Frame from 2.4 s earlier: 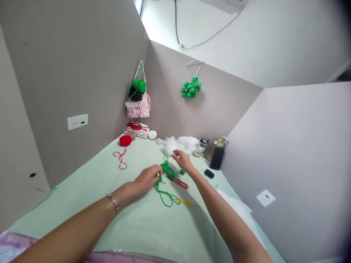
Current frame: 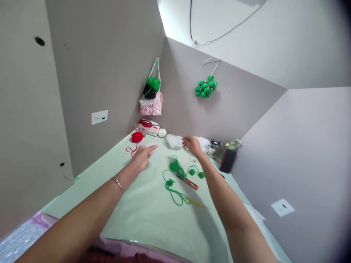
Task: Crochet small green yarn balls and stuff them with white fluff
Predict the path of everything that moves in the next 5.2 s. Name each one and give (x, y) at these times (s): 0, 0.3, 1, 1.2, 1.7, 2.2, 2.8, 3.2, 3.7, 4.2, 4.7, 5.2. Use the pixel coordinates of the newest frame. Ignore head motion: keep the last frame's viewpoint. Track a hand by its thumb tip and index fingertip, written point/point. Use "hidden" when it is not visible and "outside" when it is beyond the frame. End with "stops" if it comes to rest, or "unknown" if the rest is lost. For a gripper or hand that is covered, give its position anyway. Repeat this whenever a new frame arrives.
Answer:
small green crochet ball with yarn tail: (171, 183) (170, 182) (176, 169) (173, 169) (175, 171) (175, 174) (180, 176) (176, 173) (176, 175) (172, 175) (182, 171) (177, 173)
small tuft of white fluff: hidden hidden (167, 164) (167, 164) (170, 167) (172, 172) (175, 178) (172, 175) (171, 178) (170, 179) (180, 181) (175, 182)
right hand: (182, 138)/(181, 139) (173, 183)/(167, 179) (181, 172)/(179, 165) (176, 174)/(175, 176) (176, 174)/(179, 178) (179, 175)/(182, 181) (181, 176)/(179, 180) (179, 176)/(177, 182) (178, 178)/(176, 180) (175, 177)/(176, 180) (184, 176)/(186, 179) (182, 180)/(182, 180)

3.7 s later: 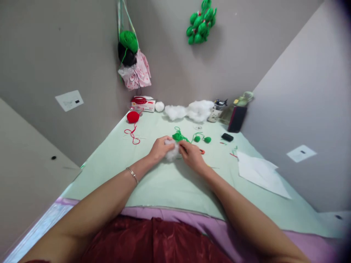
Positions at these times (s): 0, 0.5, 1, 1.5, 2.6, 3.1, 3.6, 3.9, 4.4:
small green crochet ball with yarn tail: (179, 147) (173, 147) (184, 142) (178, 144) (176, 145) (175, 145) (182, 143) (177, 146) (179, 146)
small tuft of white fluff: (172, 150) (170, 151) (180, 151) (175, 153) (175, 158) (174, 158) (183, 154) (178, 158) (183, 155)
left hand: (172, 147)/(173, 145) (171, 144)/(169, 141) (182, 143)/(180, 144) (178, 146)/(175, 146) (180, 147)/(174, 145) (180, 146)/(173, 146) (184, 145)/(178, 146) (180, 148)/(173, 147) (184, 149)/(176, 148)
right hand: (179, 149)/(177, 152) (174, 148)/(177, 151) (184, 145)/(187, 148) (182, 150)/(182, 150) (180, 151)/(181, 151) (181, 150)/(183, 152) (185, 144)/(188, 149) (181, 152)/(183, 153) (184, 148)/(187, 152)

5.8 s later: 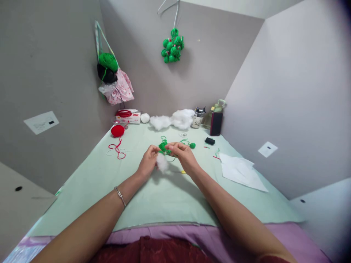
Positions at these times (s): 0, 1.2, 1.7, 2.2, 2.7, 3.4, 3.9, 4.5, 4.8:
right hand: (169, 146)/(174, 154) (165, 158)/(168, 160) (164, 158)/(166, 160) (169, 157)/(170, 159) (166, 157)/(168, 160) (162, 157)/(164, 162) (164, 158)/(167, 157) (168, 156)/(174, 160) (165, 158)/(169, 161)

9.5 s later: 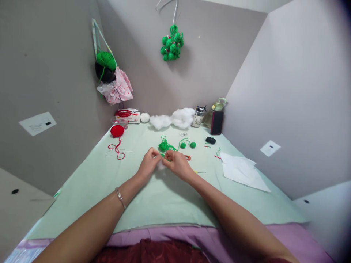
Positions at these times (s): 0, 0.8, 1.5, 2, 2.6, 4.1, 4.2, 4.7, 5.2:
small tuft of white fluff: (161, 164) (164, 158) (163, 160) (160, 162) (159, 159) (164, 155) (163, 156) (159, 158) (160, 158)

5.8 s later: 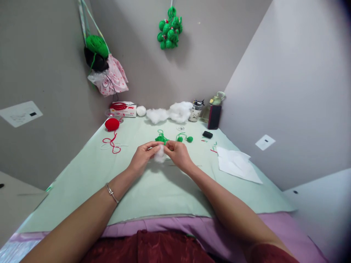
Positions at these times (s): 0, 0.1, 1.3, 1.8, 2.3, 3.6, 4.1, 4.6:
small green crochet ball with yarn tail: (165, 145) (164, 146) (155, 148) (137, 136) (150, 142) (159, 147) stops
small tuft of white fluff: (160, 154) (159, 154) (151, 156) (134, 142) (146, 147) (155, 154) (155, 152) (154, 151)
yellow crochet hook: (190, 166) (190, 166) (190, 166) (179, 165) (157, 149) (167, 150) stops
left hand: (162, 147)/(163, 145) (162, 147)/(162, 145) (158, 149)/(154, 147) (140, 135)/(136, 133) (152, 144)/(148, 142) (160, 147)/(157, 149) (159, 147)/(154, 144) (158, 147)/(155, 143)
right hand: (163, 147)/(168, 153) (163, 147)/(168, 153) (155, 157)/(152, 160) (184, 165)/(178, 164) (159, 147)/(158, 155) (160, 150)/(162, 151) (163, 144)/(162, 152) (162, 150)/(159, 157)

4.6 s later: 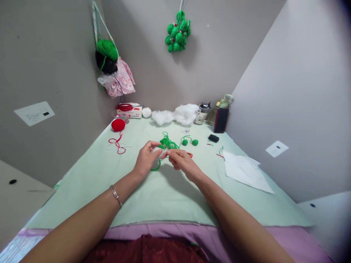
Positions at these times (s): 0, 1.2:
yellow crochet hook: (172, 154) (177, 165)

